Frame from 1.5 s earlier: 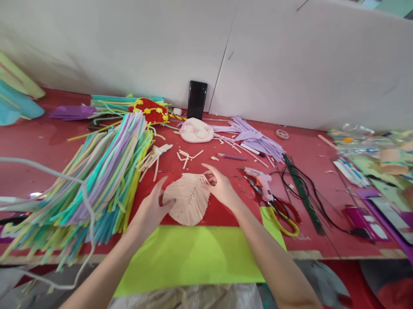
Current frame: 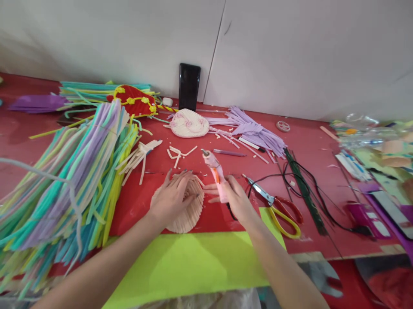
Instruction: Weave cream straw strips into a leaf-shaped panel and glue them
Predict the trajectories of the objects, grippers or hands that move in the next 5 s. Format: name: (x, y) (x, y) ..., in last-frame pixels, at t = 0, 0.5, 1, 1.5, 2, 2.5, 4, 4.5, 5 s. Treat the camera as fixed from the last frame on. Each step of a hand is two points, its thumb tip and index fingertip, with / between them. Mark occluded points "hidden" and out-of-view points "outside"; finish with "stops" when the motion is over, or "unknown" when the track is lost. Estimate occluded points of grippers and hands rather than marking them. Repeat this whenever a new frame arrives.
pink hot glue gun: (216, 171) (216, 166) (231, 181) (229, 180) (225, 179) (227, 181) (232, 190) (234, 193) (266, 183)
right hand: (223, 178)/(219, 181) (221, 174)/(219, 176) (226, 193)/(237, 185) (226, 193)/(235, 185) (225, 192)/(233, 183) (226, 196)/(233, 187) (231, 205)/(238, 196) (233, 208)/(240, 199) (253, 195)/(268, 191)

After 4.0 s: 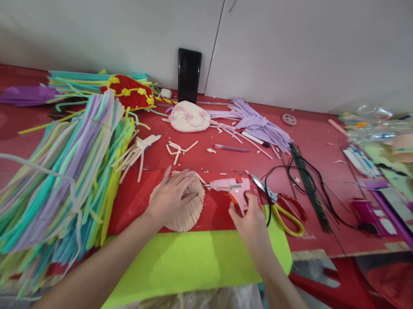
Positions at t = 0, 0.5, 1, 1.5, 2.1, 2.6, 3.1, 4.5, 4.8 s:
pink hot glue gun: (235, 188) (237, 191) (271, 181) (253, 175) stops
right hand: (233, 204)/(240, 194) (235, 207)/(242, 197) (257, 193)/(273, 189) (238, 184)/(243, 180) (208, 185)/(201, 180) (209, 191)/(201, 185) (211, 194)/(205, 188) (208, 198)/(202, 188) (207, 198)/(203, 188)

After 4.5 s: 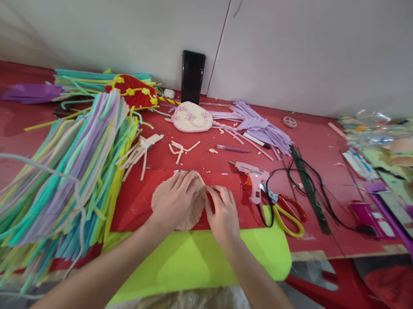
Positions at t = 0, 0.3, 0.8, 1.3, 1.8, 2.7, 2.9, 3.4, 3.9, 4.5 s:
round cream panel with pink markings: (192, 118) (192, 118) (192, 118) (192, 118) (192, 118) (191, 115) (191, 116) (188, 129) stops
left hand: (196, 191)/(199, 179) (196, 195)/(200, 179) (199, 196)/(203, 180) (198, 197)/(199, 181) (198, 204)/(200, 185) (192, 196)/(195, 181) stops
right hand: (210, 197)/(205, 187) (209, 197)/(206, 188) (209, 197)/(206, 187) (209, 198)/(206, 187) (208, 199)/(205, 188) (206, 109)/(212, 108) (198, 101)/(200, 109) (190, 101)/(196, 107) (187, 99)/(198, 99) (189, 97)/(198, 98)

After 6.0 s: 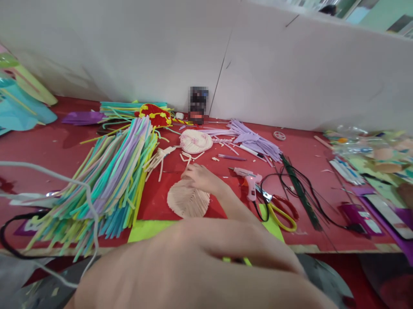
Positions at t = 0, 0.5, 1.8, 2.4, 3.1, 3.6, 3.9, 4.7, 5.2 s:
cream woven leaf-shaped panel: (188, 198) (193, 187) (210, 123) (222, 112) (223, 111) (225, 111) (223, 112) (219, 113) (206, 161)
right hand: (187, 185)/(183, 180) (193, 172)/(192, 167) (225, 122)/(221, 122) (238, 117)/(236, 110) (238, 117)/(238, 111) (239, 118)/(240, 112) (237, 118)/(238, 114) (235, 117)/(235, 114) (221, 160)/(219, 158)

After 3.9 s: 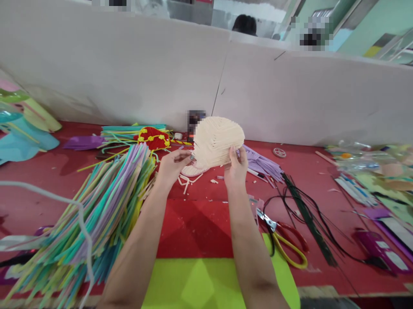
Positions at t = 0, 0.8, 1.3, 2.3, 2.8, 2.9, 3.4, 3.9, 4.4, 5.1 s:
cream woven leaf-shaped panel: (217, 142) (214, 144) (203, 196) (196, 221) stops
left hand: (195, 157)/(191, 155) (195, 157)/(191, 155) (186, 206)/(185, 203) (181, 226)/(182, 223) (180, 228)/(182, 225) (180, 229)/(182, 226) (180, 228)/(182, 227) (180, 229)/(182, 229) (179, 227)/(181, 220) (175, 222)/(178, 219)
right hand: (232, 148)/(233, 143) (230, 148)/(230, 143) (218, 190)/(216, 186) (211, 214)/(214, 201) (213, 222)/(210, 219) (213, 227)/(209, 224) (212, 228)/(209, 226) (212, 229)/(210, 228) (256, 221)/(261, 220) (269, 207)/(268, 207)

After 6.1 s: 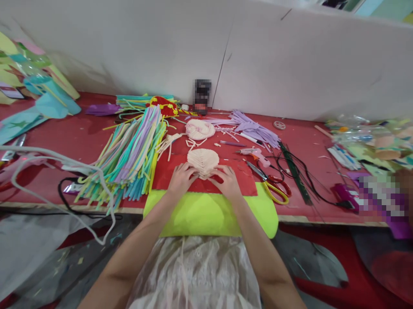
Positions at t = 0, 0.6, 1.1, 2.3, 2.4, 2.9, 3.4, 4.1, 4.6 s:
bunch of short cream strips: (168, 142) (167, 133) hidden (201, 147) (202, 153) (209, 158) (208, 156) (202, 150) (194, 149)
left hand: (197, 175)/(199, 173) (168, 141)/(165, 137) unknown
right hand: (210, 179)/(210, 174) (215, 174)/(213, 173) (217, 173)/(214, 173) (211, 151)/(202, 151) (212, 150)/(206, 151) (216, 149)/(207, 150) (213, 157)/(211, 146) (208, 153)/(204, 150) (194, 159)/(194, 145)

